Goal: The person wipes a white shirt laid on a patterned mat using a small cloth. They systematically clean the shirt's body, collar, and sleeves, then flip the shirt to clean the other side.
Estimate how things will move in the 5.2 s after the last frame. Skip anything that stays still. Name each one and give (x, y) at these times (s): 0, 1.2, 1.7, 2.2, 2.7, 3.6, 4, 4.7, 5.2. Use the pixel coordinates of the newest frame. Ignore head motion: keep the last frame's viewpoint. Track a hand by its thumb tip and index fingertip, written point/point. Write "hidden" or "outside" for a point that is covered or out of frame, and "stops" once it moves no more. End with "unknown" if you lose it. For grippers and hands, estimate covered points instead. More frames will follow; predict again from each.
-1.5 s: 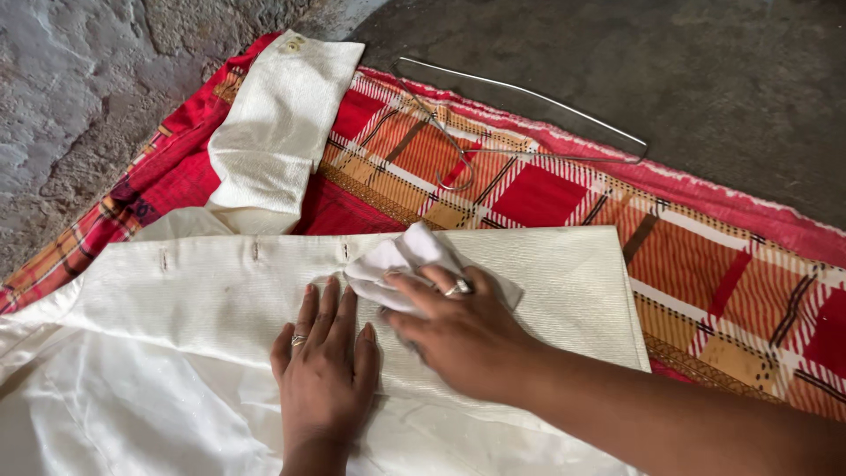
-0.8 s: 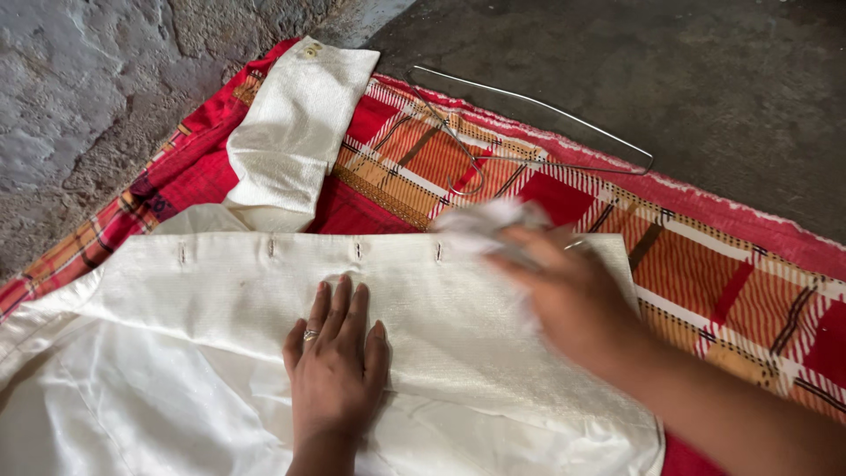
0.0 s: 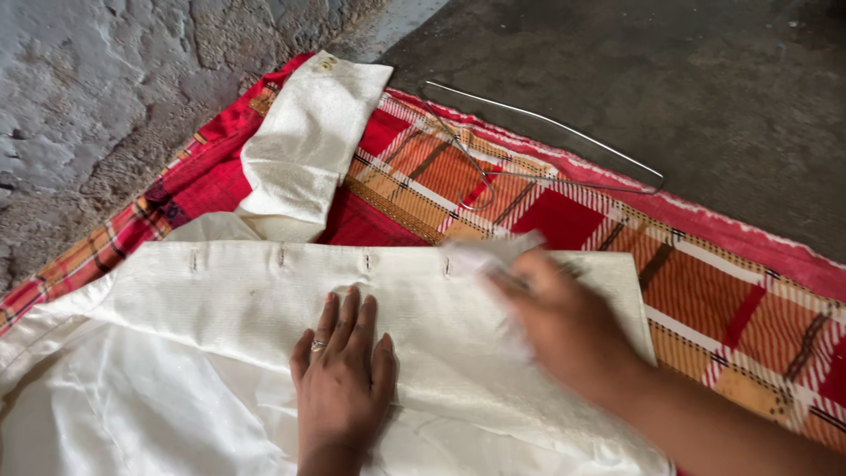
small pale wiping cloth: (500, 267) outside hidden hidden hidden outside outside outside outside
white long-sleeved shirt: (251, 370) (251, 370) (251, 370) (251, 370) (251, 370) (251, 370) (251, 370) outside outside
left hand: (381, 341)/(367, 299) outside unknown
right hand: (505, 309)/(504, 301) outside unknown

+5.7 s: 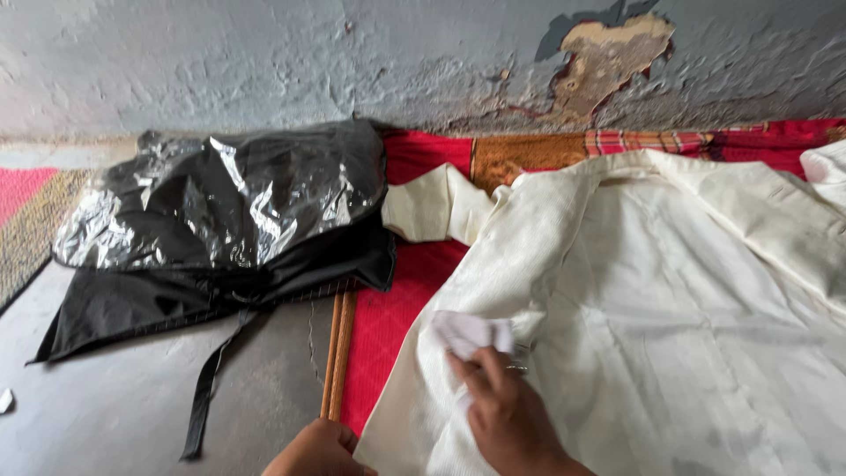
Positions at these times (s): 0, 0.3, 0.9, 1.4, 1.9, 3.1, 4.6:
small pale wiping cloth: (473, 336) (398, 411) (406, 410) (556, 360) (393, 400) (452, 348) (402, 423)
white long-sleeved shirt: (628, 324) (611, 326) (612, 332) (626, 327) (618, 332) (524, 357) (524, 357)
left hand: (366, 475)/(359, 461) (365, 475)/(347, 471) outside (380, 475)/outside outside outside/(351, 443) outside/(368, 445)
right hand: (478, 405)/(451, 350) (411, 454)/(388, 414) (421, 440)/(404, 394) (566, 393)/(531, 348) (401, 430)/(385, 404) (461, 388)/(421, 350) (423, 472)/(383, 424)

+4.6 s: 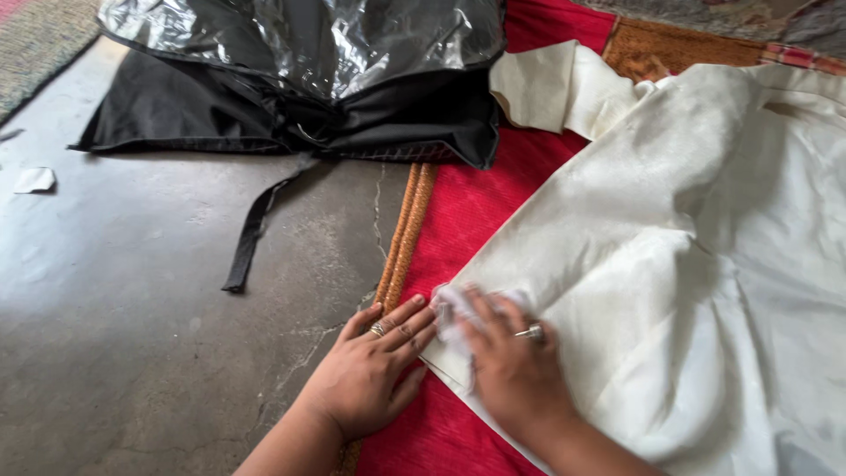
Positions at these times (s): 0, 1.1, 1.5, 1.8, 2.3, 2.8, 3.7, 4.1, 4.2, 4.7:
small pale wiping cloth: (473, 312) (611, 240) (436, 295) (581, 232) (450, 275) (606, 222) (627, 297) (650, 288) (664, 275) (626, 219)
left hand: (423, 374)/(438, 319) (412, 375)/(433, 324) (407, 379)/(417, 344) (406, 370)/(428, 324) (405, 368)/(423, 321) (407, 363)/(426, 317) (401, 360)/(431, 311) (579, 306)/(532, 281) (602, 310)/(563, 240) (599, 355)/(519, 241)
right hand: (482, 362)/(455, 306) (610, 276)/(589, 232) (429, 348)/(394, 305) (568, 280)/(543, 230) (446, 330)/(418, 295) (611, 271)/(588, 233) (665, 345)/(631, 292) (684, 328)/(669, 278) (695, 310)/(680, 260) (615, 249)/(607, 223)

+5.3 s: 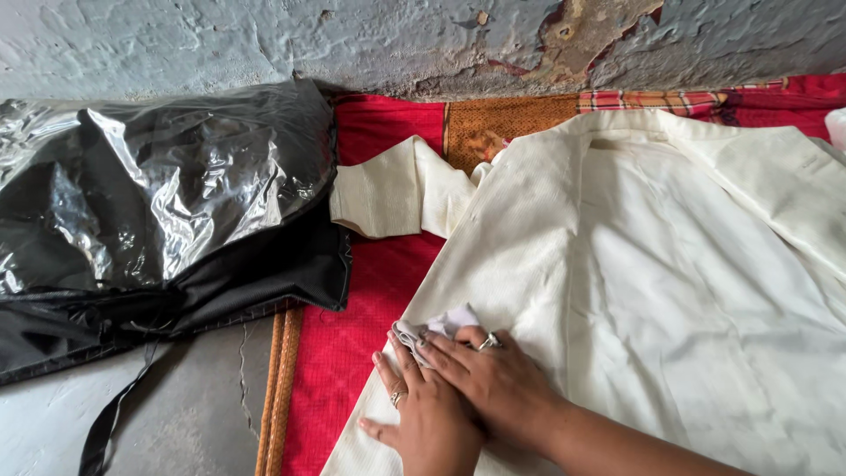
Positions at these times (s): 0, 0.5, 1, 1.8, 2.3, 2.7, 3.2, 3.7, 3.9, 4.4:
small pale wiping cloth: (439, 331) (560, 213) (512, 272) (553, 286) (471, 350) (552, 267) (430, 324) (528, 252) (408, 333) (542, 221)
left hand: (484, 417)/(417, 339) (510, 446)/(404, 342) (509, 443)/(404, 339) (509, 448)/(407, 339) (456, 374)/(412, 308) (519, 448)/(415, 338) (487, 438)/(409, 348) (493, 457)/(396, 345) stops
right hand: (459, 368)/(427, 345) (579, 240)/(542, 210) (545, 315)/(498, 286) (579, 329)/(541, 305) (478, 399)/(461, 363) (579, 303)/(548, 278) (451, 383)/(431, 337) (551, 281)/(523, 250) (422, 358)/(399, 338) (553, 249)/(530, 222)

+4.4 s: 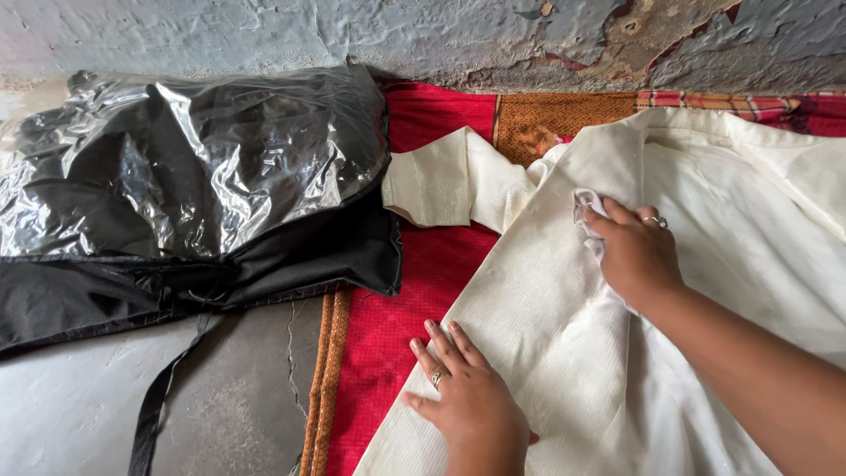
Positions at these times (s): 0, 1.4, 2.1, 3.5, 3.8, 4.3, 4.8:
small pale wiping cloth: (592, 216) (538, 223) (576, 173) (634, 157) (515, 215) (594, 144) (536, 183)
left hand: (530, 442)/(441, 327) (534, 286)/(510, 238) (538, 266)/(510, 224) (518, 258)/(500, 226) (519, 261)/(502, 233) (519, 260)/(502, 229) (523, 257)/(508, 227)
right hand: (601, 244)/(579, 216) (562, 253)/(537, 218) (590, 206)/(568, 176) (639, 180)/(631, 153) (540, 224)/(510, 205) (612, 164)/(592, 136) (552, 221)/(532, 192)

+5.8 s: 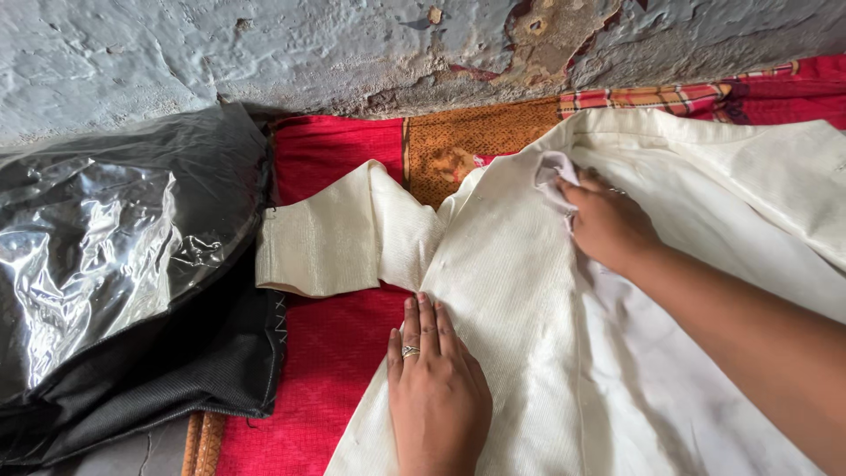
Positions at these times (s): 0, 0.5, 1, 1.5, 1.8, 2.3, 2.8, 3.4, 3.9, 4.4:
small pale wiping cloth: (556, 182) (437, 248) (503, 180) (513, 215) (513, 214) (510, 212) (500, 231) outside outside outside
white long-sleeved shirt: (628, 297) (628, 297) (628, 297) (628, 297) (628, 297) (628, 297) (653, 302) outside outside outside
left hand: (457, 346)/(431, 306) (458, 343)/(434, 305) (459, 347)/(431, 304) (462, 360)/(434, 314) (434, 347)/(406, 308) (355, 260)/(329, 254) (384, 307)/(334, 256) outside outside outside
right hand: (578, 217)/(556, 178) (465, 279)/(431, 254) (539, 216)/(495, 191) (516, 247)/(511, 204) (514, 252)/(513, 208) (511, 247)/(507, 209) (529, 249)/(506, 222) outside/(588, 443) outside outside

